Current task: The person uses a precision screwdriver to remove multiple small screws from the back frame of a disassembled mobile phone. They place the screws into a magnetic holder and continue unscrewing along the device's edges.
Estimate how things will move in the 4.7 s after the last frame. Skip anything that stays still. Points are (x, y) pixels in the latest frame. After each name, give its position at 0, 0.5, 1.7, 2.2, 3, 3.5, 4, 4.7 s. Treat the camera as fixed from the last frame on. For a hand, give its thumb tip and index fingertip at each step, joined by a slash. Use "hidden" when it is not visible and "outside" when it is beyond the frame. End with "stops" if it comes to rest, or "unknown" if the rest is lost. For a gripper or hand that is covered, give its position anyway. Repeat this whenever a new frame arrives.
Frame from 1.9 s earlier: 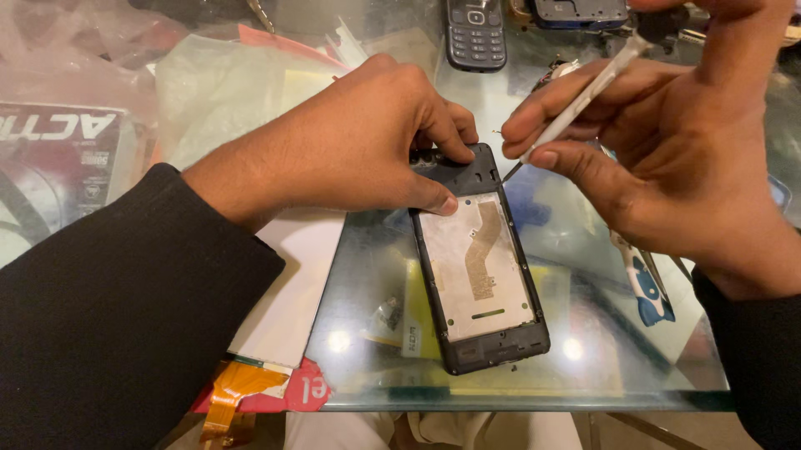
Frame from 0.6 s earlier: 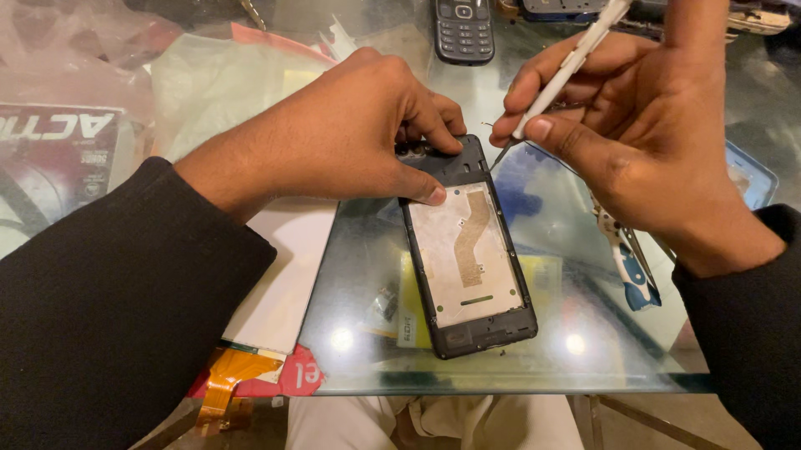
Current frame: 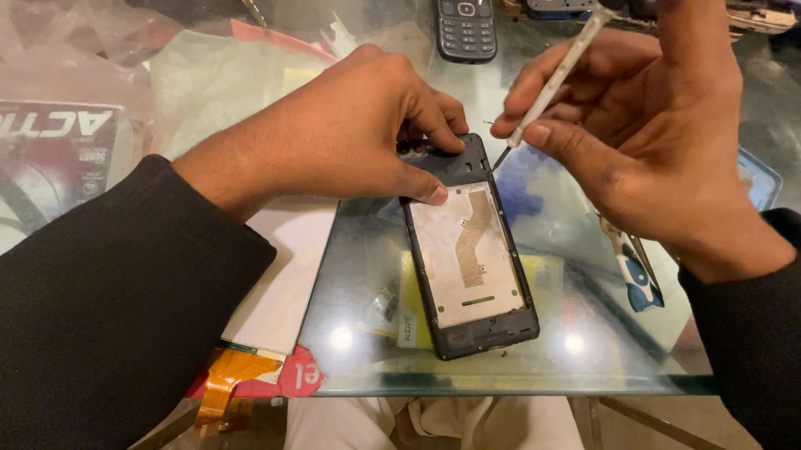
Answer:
white precision screwdriver: (557, 77) (559, 77) (727, 45) (581, 148) (672, 71) (614, 53) (706, 61) (582, 85)
disassembled black smartphone: (466, 247) (466, 249) (466, 249) (466, 249) (466, 249) (466, 249) (466, 243) (454, 223)
left hand: (431, 197)/(452, 142) (435, 198)/(457, 142) (492, 132)/(488, 134) (511, 132)/(522, 125) (500, 119)/(519, 84) (459, 121)/(463, 99) (452, 190)/(475, 139) (440, 168)/(460, 133)
right hand: (540, 130)/outside (546, 117)/outside (573, 97)/(626, 22) (516, 120)/(525, 97) (589, 31)/(608, 30) (576, 70)/(603, 50) (706, 6)/(659, 10) (556, 104)/outside

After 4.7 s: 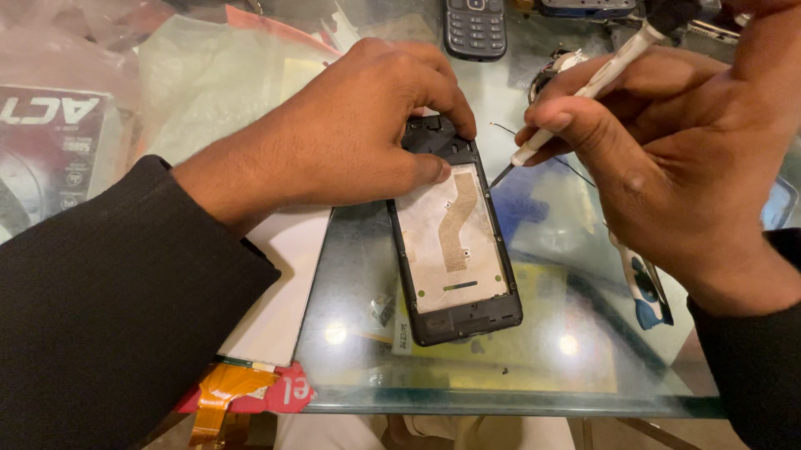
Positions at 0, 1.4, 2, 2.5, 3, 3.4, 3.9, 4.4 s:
white precision screwdriver: (591, 90) (602, 100) (574, 107) (559, 102) (610, 102) (561, 155) (544, 152) (526, 181)
left hand: (440, 171)/(462, 135) (443, 171)/(462, 134) (443, 169)/(462, 132) (442, 170)/(460, 137) (443, 170)/(462, 132) (451, 163)/(469, 122) stops
right hand: (563, 109)/outside (557, 126)/(624, 38) (537, 149)/(619, 11) (515, 166)/(603, 21) (556, 133)/(640, 11) (576, 152)/(628, 145) (594, 162)/(608, 148) (567, 178)/(645, 185)

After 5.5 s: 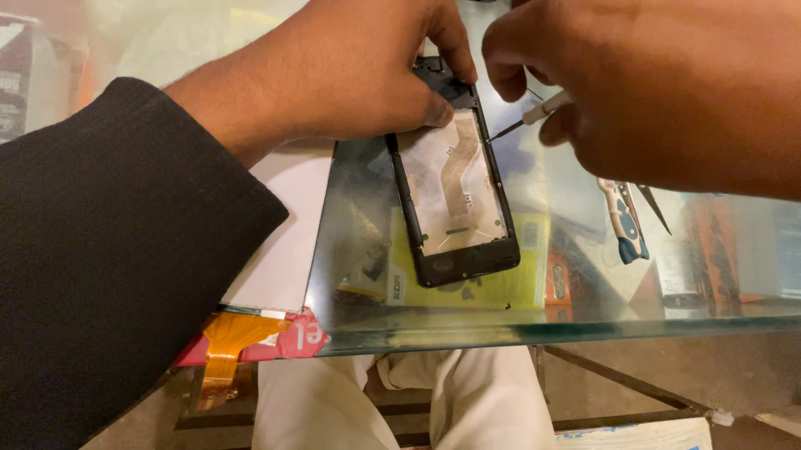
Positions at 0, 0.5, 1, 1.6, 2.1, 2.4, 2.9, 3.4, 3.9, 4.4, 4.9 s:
white precision screwdriver: (541, 111) (497, 135) (526, 101) (587, 31) (603, 45) (616, 42) (627, 26) (628, 23) outside outside (605, 47)
left hand: (443, 120)/(457, 70) (443, 119)/(458, 71) (441, 120)/(455, 72) (432, 119)/(452, 80) (426, 115)/(454, 86) (449, 140)/(474, 114) (479, 141)/(482, 140) (524, 76)/(526, 69) (490, 106)/(520, 65) (442, 191)/(463, 128) (427, 195)/(459, 111)

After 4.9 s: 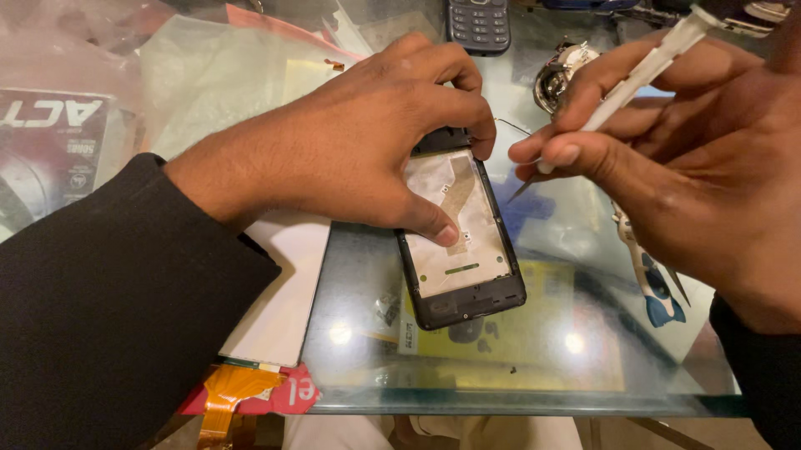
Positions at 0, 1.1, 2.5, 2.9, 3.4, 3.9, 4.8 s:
white precision screwdriver: (619, 95) (608, 126) (532, 203) (556, 194) (575, 183) (546, 199) (619, 115)
left hand: (440, 243)/(471, 160) (443, 243)/(478, 162) (468, 233)/(494, 152) (465, 232)/(486, 154) (464, 231)/(485, 147) (459, 231)/(480, 152) (456, 240)/(487, 192)
right hand: (565, 136)/(594, 71) (568, 168)/(657, 36) (583, 213)/(635, 172) (602, 198)/(609, 173) (573, 190)/(613, 183) (570, 203)/(649, 191) (569, 154)/(592, 121)

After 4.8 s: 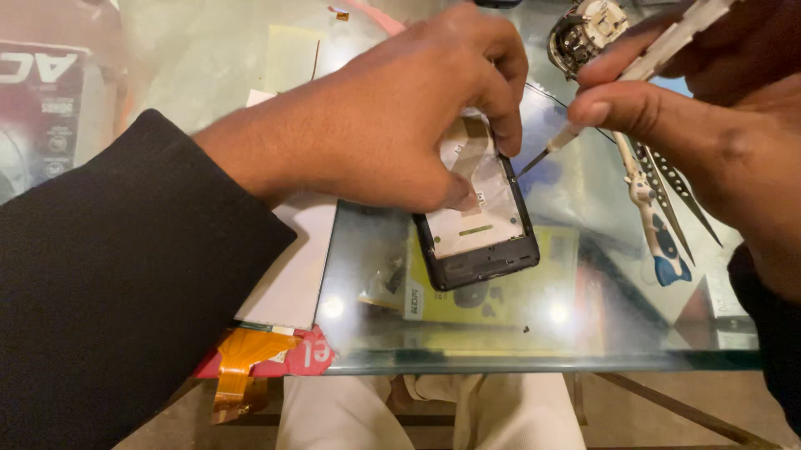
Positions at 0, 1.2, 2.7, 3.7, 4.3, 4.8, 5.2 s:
white precision screwdriver: (632, 72) (633, 69) (645, 54) outside outside (710, 30) outside
left hand: (462, 204)/(494, 154) (507, 201)/(506, 189) (556, 117)/(576, 106) (511, 55)/(479, 85) (432, 36)/(437, 16) (418, 49)/(419, 18) (443, 117)/(449, 43)
right hand: (579, 114)/(603, 80) (568, 132)/outside (621, 59)/(640, 49) outside (716, 24)/(709, 4) (688, 70)/(712, 49) outside

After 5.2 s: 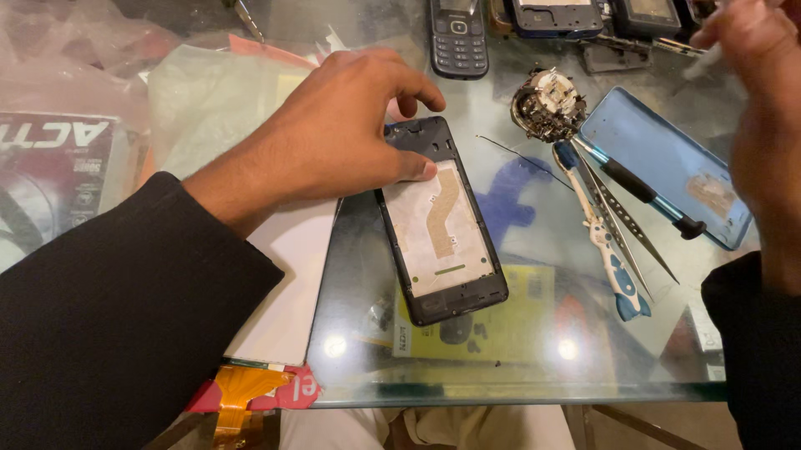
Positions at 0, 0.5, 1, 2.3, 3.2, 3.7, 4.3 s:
white precision screwdriver: (707, 58) (589, 137) (577, 177) (571, 244) (539, 258) (511, 271) (518, 265)
disassembled black smartphone: (437, 221) (432, 207) stops
left hand: (424, 168)/(427, 106) (437, 218)/(454, 125) (436, 220)/(447, 130) (436, 218)/(445, 133) (441, 214)/(445, 130) (440, 210)/(447, 119) (436, 210)/(442, 125)
right hand: (721, 48)/(715, 23) (568, 147)/(639, 56) (565, 194)/(626, 77) (536, 278)/(584, 169) (560, 249)/(651, 267) (609, 275)/(635, 268) (592, 265)/(623, 257)

